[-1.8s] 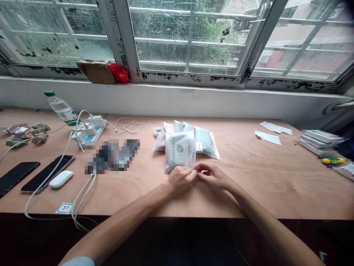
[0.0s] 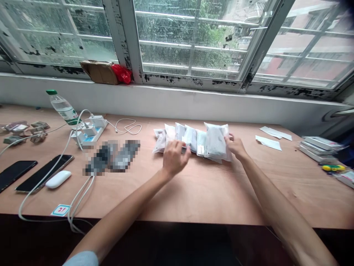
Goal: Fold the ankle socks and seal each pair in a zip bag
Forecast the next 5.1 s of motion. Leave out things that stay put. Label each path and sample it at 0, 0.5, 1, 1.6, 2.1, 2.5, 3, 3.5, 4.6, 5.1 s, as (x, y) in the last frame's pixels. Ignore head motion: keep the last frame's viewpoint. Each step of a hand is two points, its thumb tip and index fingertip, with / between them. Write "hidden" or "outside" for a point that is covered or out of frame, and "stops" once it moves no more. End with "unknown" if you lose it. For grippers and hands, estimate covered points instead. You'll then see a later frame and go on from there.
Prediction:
frosted zip bag: (217, 140) (209, 142) (206, 142) (203, 143) (205, 144) (205, 145) (208, 146) (212, 145) (182, 162) (169, 157)
frosted zip bag: (202, 144) (197, 145) (194, 145) (192, 144) (193, 146) (192, 144) (198, 138) (197, 143) stops
frosted zip bag: (190, 138) (184, 138) (180, 140) (179, 133) (180, 134) (180, 133) (184, 134) (181, 135) stops
right hand: (222, 135)/(224, 134) (203, 146)/(205, 136) (196, 164)/(203, 140) (200, 156)/(200, 143) (192, 150)/(196, 139) (193, 152)/(196, 140) (212, 151)/(212, 150) (215, 147)/(213, 144) (186, 141)/(187, 147) (187, 162)/(186, 158)

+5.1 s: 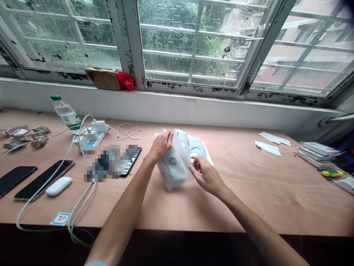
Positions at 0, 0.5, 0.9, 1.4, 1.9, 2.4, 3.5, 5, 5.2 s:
frosted zip bag: (174, 163) (177, 166) (177, 174) (164, 185) (168, 182) stops
frosted zip bag: (200, 150) (200, 150) (200, 150) (200, 150) (204, 152) (207, 148) (214, 172) (204, 162) (203, 162)
grey ankle socks: hidden hidden (178, 166) (225, 162) (229, 159) (232, 147) stops
left hand: (173, 134)/(173, 141) (179, 138)/(178, 145) (179, 141)/(178, 149) (180, 151)/(175, 151) (198, 166)/(200, 156) (195, 150)/(196, 154) (201, 140)/(198, 148) (198, 135)/(194, 143) (198, 136)/(194, 144)

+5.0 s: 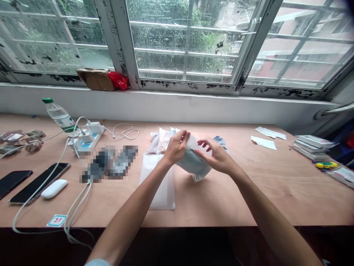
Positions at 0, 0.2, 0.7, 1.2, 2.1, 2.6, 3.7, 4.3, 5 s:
frosted zip bag: (195, 159) (194, 159) (199, 164) (195, 175) (156, 179) (156, 185) (156, 189) stops
frosted zip bag: (177, 138) (177, 138) (177, 138) (177, 138) (177, 138) (177, 138) (184, 143) (191, 149) (186, 161)
green ankle socks: hidden hidden hidden (192, 173) (205, 149) (202, 151) (200, 143) hidden hidden
left hand: (190, 133)/(187, 141) (190, 134)/(187, 142) (188, 138)/(185, 147) (187, 138)/(185, 148) (164, 140)/(158, 145) (179, 160)/(173, 159) (178, 137)/(178, 142) (175, 145)/(171, 148) (178, 132)/(178, 137)
right hand: (196, 151)/(196, 147) (194, 152)/(194, 146) (205, 143)/(204, 149) (199, 165)/(189, 155) (207, 139)/(208, 137) (200, 144)/(201, 138) (199, 153)/(197, 147) (200, 132)/(200, 141) (187, 138)/(187, 142)

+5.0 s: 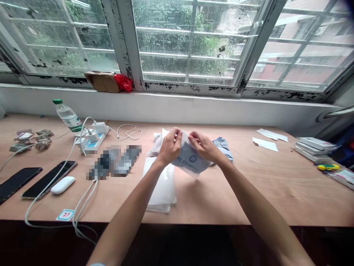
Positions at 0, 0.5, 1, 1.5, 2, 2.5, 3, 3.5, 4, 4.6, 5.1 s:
frosted zip bag: (191, 156) (186, 153) (186, 155) (178, 153) (156, 187) (160, 193) stops
frosted zip bag: (177, 140) (177, 140) (177, 140) (177, 140) (177, 140) (179, 140) (167, 139) (181, 170) (181, 151) (187, 157) (188, 158)
blue striped ankle socks: hidden hidden hidden (212, 123) (198, 138) (193, 148) (193, 157) stops
left hand: (182, 132)/(182, 137) (174, 128)/(174, 134) (183, 132)/(184, 137) (164, 125)/(166, 130) (177, 153)/(174, 151) (176, 142)/(176, 135) (160, 123)/(161, 121) (188, 137)/(185, 143) (165, 122)/(163, 130) (177, 129)/(176, 137) (180, 133)/(180, 139)
right hand: (190, 138)/(190, 142) (193, 146)/(193, 147) unknown

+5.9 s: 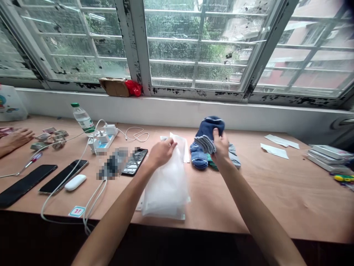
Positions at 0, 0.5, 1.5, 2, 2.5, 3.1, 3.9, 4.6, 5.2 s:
frosted zip bag: (180, 145) (176, 143) (194, 155) (207, 166) (195, 154) (197, 158) (198, 157) (199, 159) (182, 150)
navy ankle socks: (209, 134) hidden hidden hidden (209, 144) stops
mustard yellow ankle socks: hidden hidden hidden hidden hidden hidden hidden (195, 160) (226, 125)
left hand: (177, 145)/(174, 149) (174, 149)/(168, 144) (181, 127)/(181, 129) (199, 142)/(198, 149) (176, 131)/(176, 138) (183, 134)/(183, 142) (186, 137)/(186, 144) (193, 143)/(194, 147) (159, 128)/(161, 132)

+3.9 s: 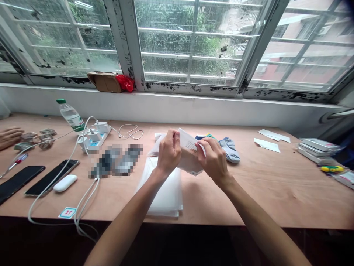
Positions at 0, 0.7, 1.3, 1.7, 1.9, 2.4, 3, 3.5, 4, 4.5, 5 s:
frosted zip bag: (189, 154) (188, 155) (172, 147) (156, 173) (155, 180) (150, 183) stops
frosted zip bag with dark socks: (157, 143) (157, 143) (157, 143) (157, 143) (157, 143) (157, 143) (161, 142) (156, 132) (160, 154) (174, 155) (169, 152)
mustard yellow ankle socks: hidden (188, 157) (219, 121) (205, 132) (191, 136) (178, 148) (179, 145) (173, 148) stops
left hand: (178, 133)/(179, 140) (186, 139)/(187, 143) (150, 125)/(153, 129) (179, 189)/(172, 187) (180, 181)/(175, 167) (177, 183)/(173, 169) (160, 144)/(157, 142) (159, 128)/(155, 132) (170, 134)/(172, 137) (176, 138)/(177, 144) (170, 134)/(170, 141)
right hand: (199, 146)/(195, 144) (192, 160)/(189, 158) (223, 123)/(223, 123) (204, 134)/(209, 131) (194, 135)/(197, 131) (180, 147)/(179, 146) (173, 158)/(172, 151) (176, 143)/(175, 130) (180, 143)/(177, 145) (187, 144)/(185, 145) (188, 150)/(187, 152)

